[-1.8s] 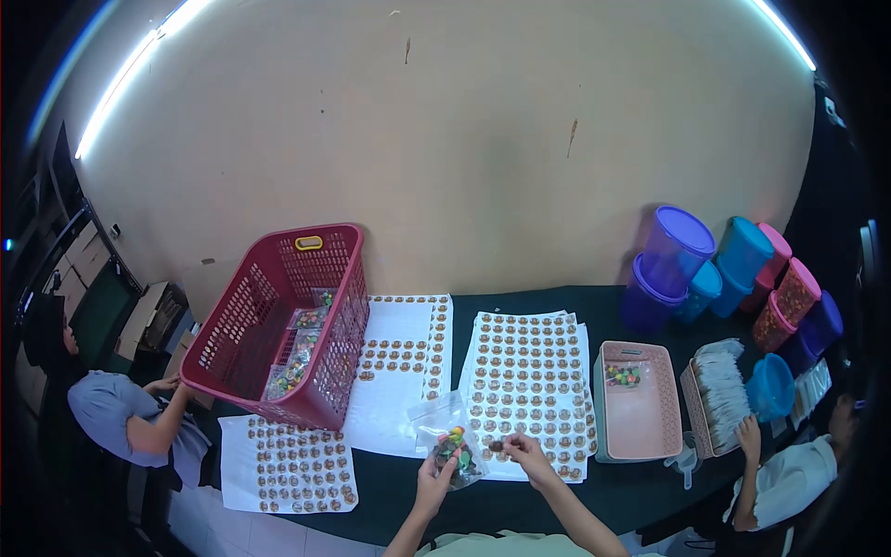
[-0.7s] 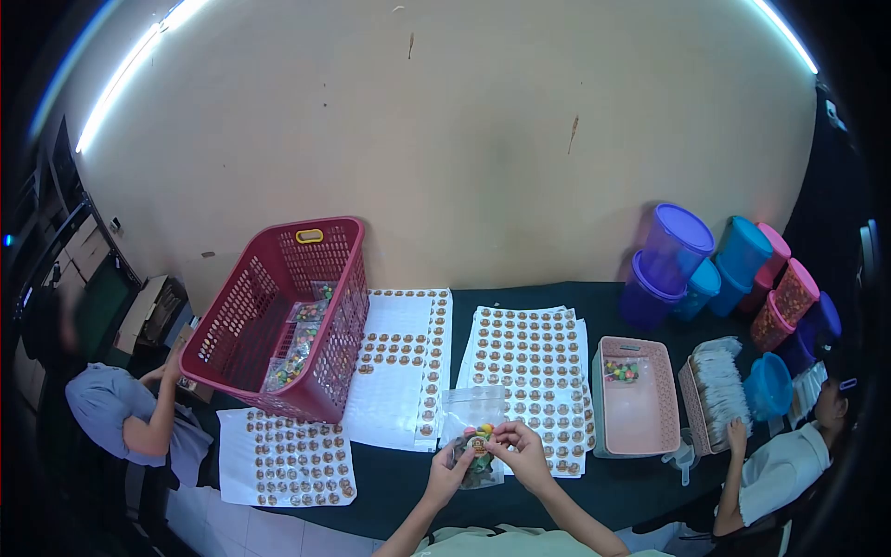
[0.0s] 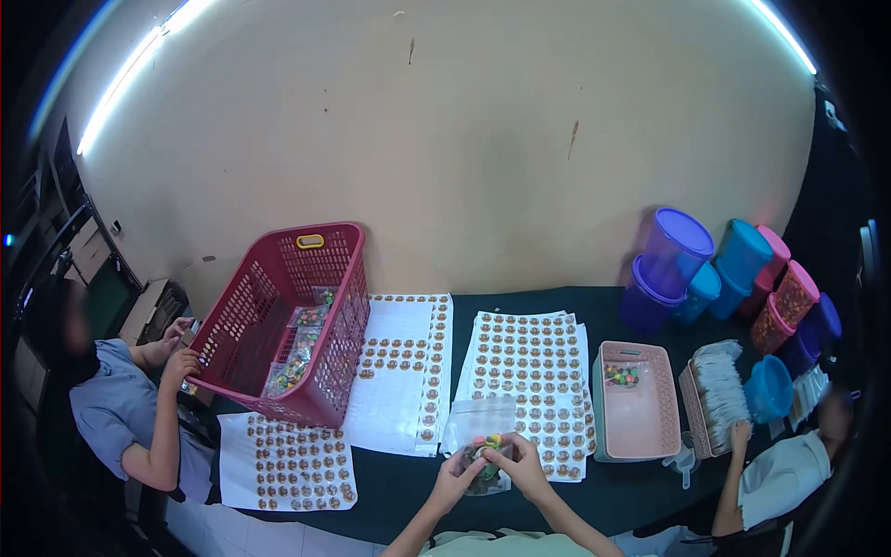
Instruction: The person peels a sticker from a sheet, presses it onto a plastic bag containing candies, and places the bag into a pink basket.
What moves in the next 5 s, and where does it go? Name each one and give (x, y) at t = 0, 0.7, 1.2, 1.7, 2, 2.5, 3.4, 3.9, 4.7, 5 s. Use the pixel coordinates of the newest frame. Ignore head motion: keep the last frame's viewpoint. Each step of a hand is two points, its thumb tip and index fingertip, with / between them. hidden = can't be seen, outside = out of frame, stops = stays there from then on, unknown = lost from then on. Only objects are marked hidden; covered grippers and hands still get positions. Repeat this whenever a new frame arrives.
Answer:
clear zip bag of colorful candies: (482, 446) (474, 451) (476, 456) (479, 455) (486, 451) (484, 465) (500, 491) (418, 496) (370, 486) (352, 483)
round brown sticker: (480, 454) (477, 459) (478, 463) (481, 463) (487, 459) (485, 474) (501, 502) hidden hidden hidden
left hand: (481, 459)/(482, 446) (467, 456)/(473, 450) (472, 464)/(474, 454) (476, 461)/(477, 452) (481, 457)/(482, 449) (480, 471)/(481, 458) (494, 505)/(494, 483) (415, 516)/(414, 495) (364, 500)/(369, 488) (352, 493)/(358, 489)
right hand: (488, 453)/(492, 445) (487, 462)/(487, 447) (484, 464)/(483, 455) (484, 461)/(486, 455) (494, 452)/(490, 447) (490, 467)/(491, 461) (506, 495)/(513, 483) (423, 510)/(429, 501) (374, 503)/(379, 499) (355, 501)/(358, 492)

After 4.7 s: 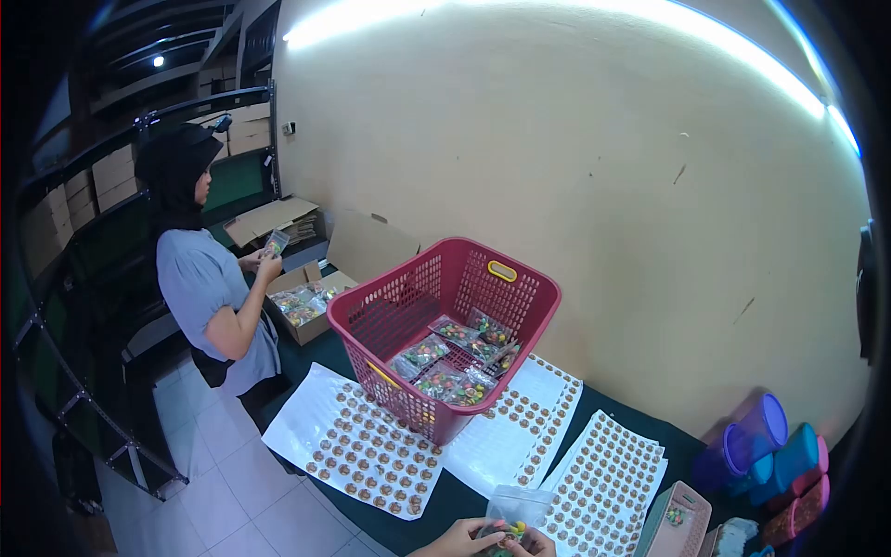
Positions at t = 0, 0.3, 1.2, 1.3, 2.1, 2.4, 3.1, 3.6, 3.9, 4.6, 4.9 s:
clear zip bag of colorful candies: (511, 524) (491, 514) (495, 509) (488, 520) outside outside (491, 515) (483, 532) (472, 542) (455, 512) (474, 524)
left hand: (502, 534)/(505, 525) (490, 524)/(485, 520) (511, 505)/(511, 499) (515, 507)/(515, 503) outside outside (480, 523)/(476, 496) (479, 534)/(486, 527) (477, 538)/(480, 536) (467, 489)/(458, 494) (481, 512)/(477, 505)
right hand: (510, 540)/(509, 537) (488, 532)/(489, 524) (531, 512)/(540, 507) (531, 516)/(539, 513) outside outside (529, 535)/(529, 536) (495, 539)/(518, 526) (487, 547)/(498, 545) (469, 544)/(477, 546) (496, 546)/(490, 546)

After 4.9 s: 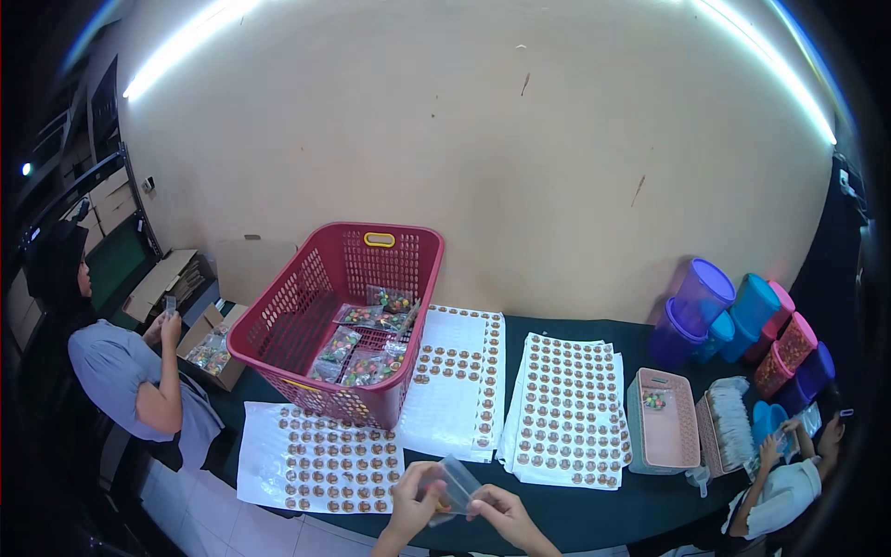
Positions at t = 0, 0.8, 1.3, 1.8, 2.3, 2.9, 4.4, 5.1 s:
clear zip bag of colorful candies: (450, 492) (501, 496) (473, 437) (380, 366) (383, 375) stops
clear zip bag of colorful candies: (656, 400) (656, 400) (656, 400) (656, 400) (656, 400) (656, 400) (583, 449) (476, 455)
left hand: (440, 479)/(435, 473) (483, 523)/(486, 498) (436, 463)/(433, 446) (393, 412)/(370, 383) (505, 500)/(498, 475) (517, 466)/(499, 450) (524, 488)/(505, 479) (468, 468)/(482, 460)
right hand: (473, 507)/(470, 508) (531, 486)/(540, 467) (567, 472)/(563, 470) (538, 484)/(537, 484) (549, 473)/(549, 483) (641, 459)/(638, 458) (589, 476)/(584, 476) (570, 507)/(582, 495)

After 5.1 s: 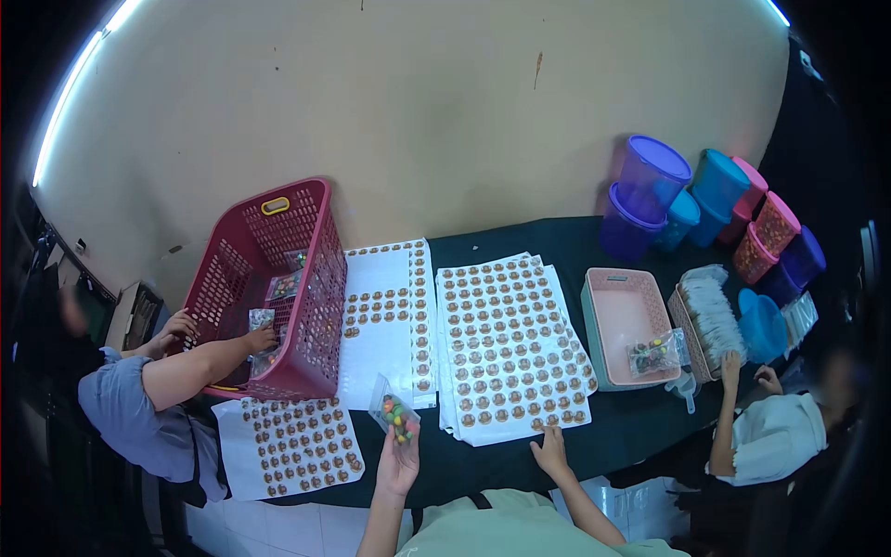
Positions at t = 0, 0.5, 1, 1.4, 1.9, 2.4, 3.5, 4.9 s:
clear zip bag of colorful candies: (394, 412) (428, 412) (426, 404) (417, 400) (413, 402) (415, 401) (431, 395) (435, 400)
round brown sticker: (537, 423) (537, 423) hidden hidden hidden (533, 421) (476, 399) (447, 405)
left hand: (389, 429)/(401, 417) (431, 431)/(432, 414) (429, 423)/(430, 404) (408, 413)/(422, 403) (404, 412)/(417, 403) (408, 412)/(420, 407) (420, 406)/(431, 405) (433, 412)/(438, 401)
right hand: (532, 443)/(545, 428) (533, 432)/(543, 421) (532, 427)/(542, 415) (532, 428)/(535, 422) (531, 433)/(542, 421) (530, 428)/(540, 419) (482, 403)/(486, 390) (456, 408)/(476, 379)

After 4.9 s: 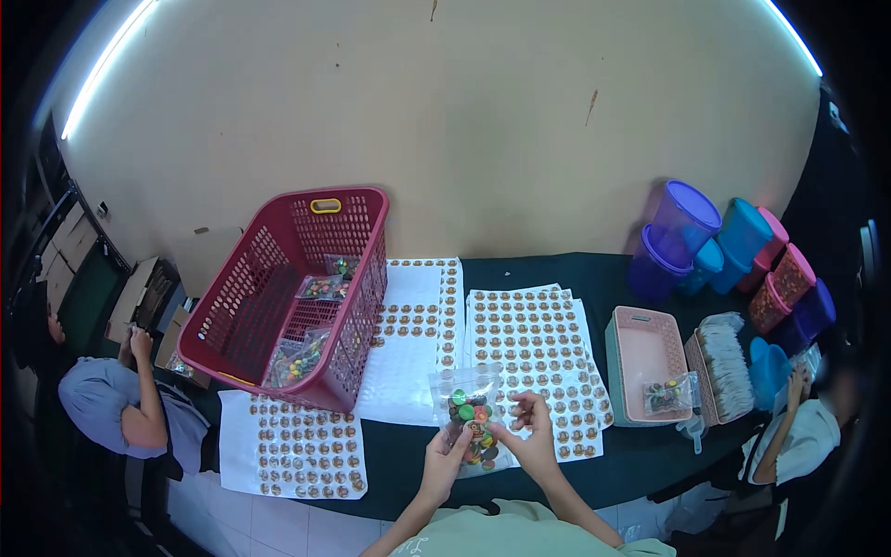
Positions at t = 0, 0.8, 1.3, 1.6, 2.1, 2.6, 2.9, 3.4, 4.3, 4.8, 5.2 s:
round brown sticker: (483, 426) (484, 431) (479, 434) (481, 438) (482, 440) (479, 438) (481, 438) (484, 441) (477, 440) stops
left hand: (468, 432)/(472, 422) (473, 439)/(477, 426) (470, 440)/(469, 427) (471, 444)/(470, 430) (471, 446)/(472, 432) (472, 444)/(472, 431) (475, 445)/(475, 432) (480, 447)/(474, 433) (472, 445)/(469, 431) stops
right hand: (492, 430)/(514, 404) (495, 433)/(494, 419) (490, 443)/(496, 416) (495, 439)/(501, 418) (493, 441)/(494, 425) (496, 440)/(494, 426) (496, 442)/(495, 426) (495, 442)/(496, 426) (490, 443)/(490, 430) (483, 440)/(481, 425) (482, 439)/(480, 429)

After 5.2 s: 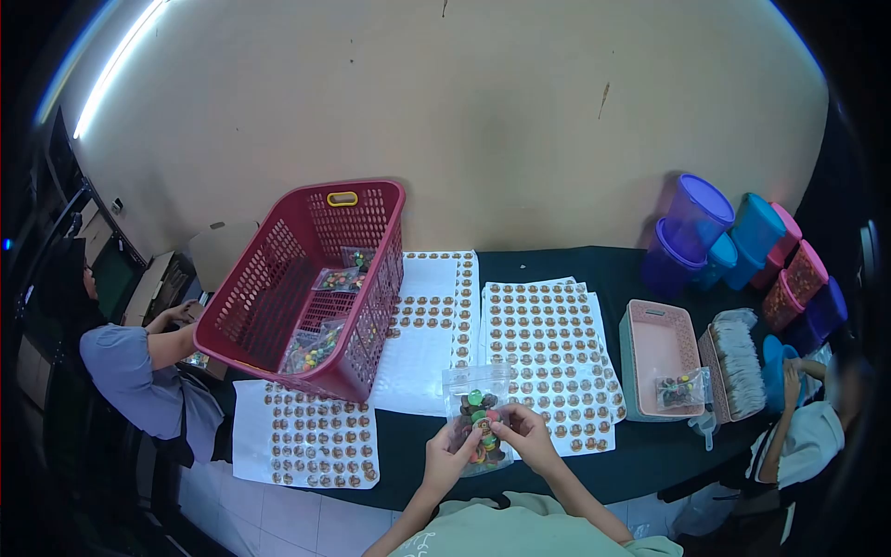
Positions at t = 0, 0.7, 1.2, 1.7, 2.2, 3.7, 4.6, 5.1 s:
clear zip bag of colorful candies: (479, 421) (479, 420) (486, 422) (486, 425) (462, 423) (487, 424) (430, 413) (459, 425)
left hand: (479, 432)/(476, 420) (476, 430)/(478, 421) (483, 434)/(483, 423) (461, 407)/(467, 401) (461, 400)/(462, 400) (486, 430)/(491, 415) (420, 387)/(423, 396) (445, 397)/(447, 400)
right hand: (494, 426)/(492, 417) (494, 426)/(494, 416) (490, 425)/(508, 431) (495, 431)/(500, 426) (485, 417)/(492, 413) (501, 433)/(500, 417) (446, 426)/(454, 424) (477, 441)/(483, 442)

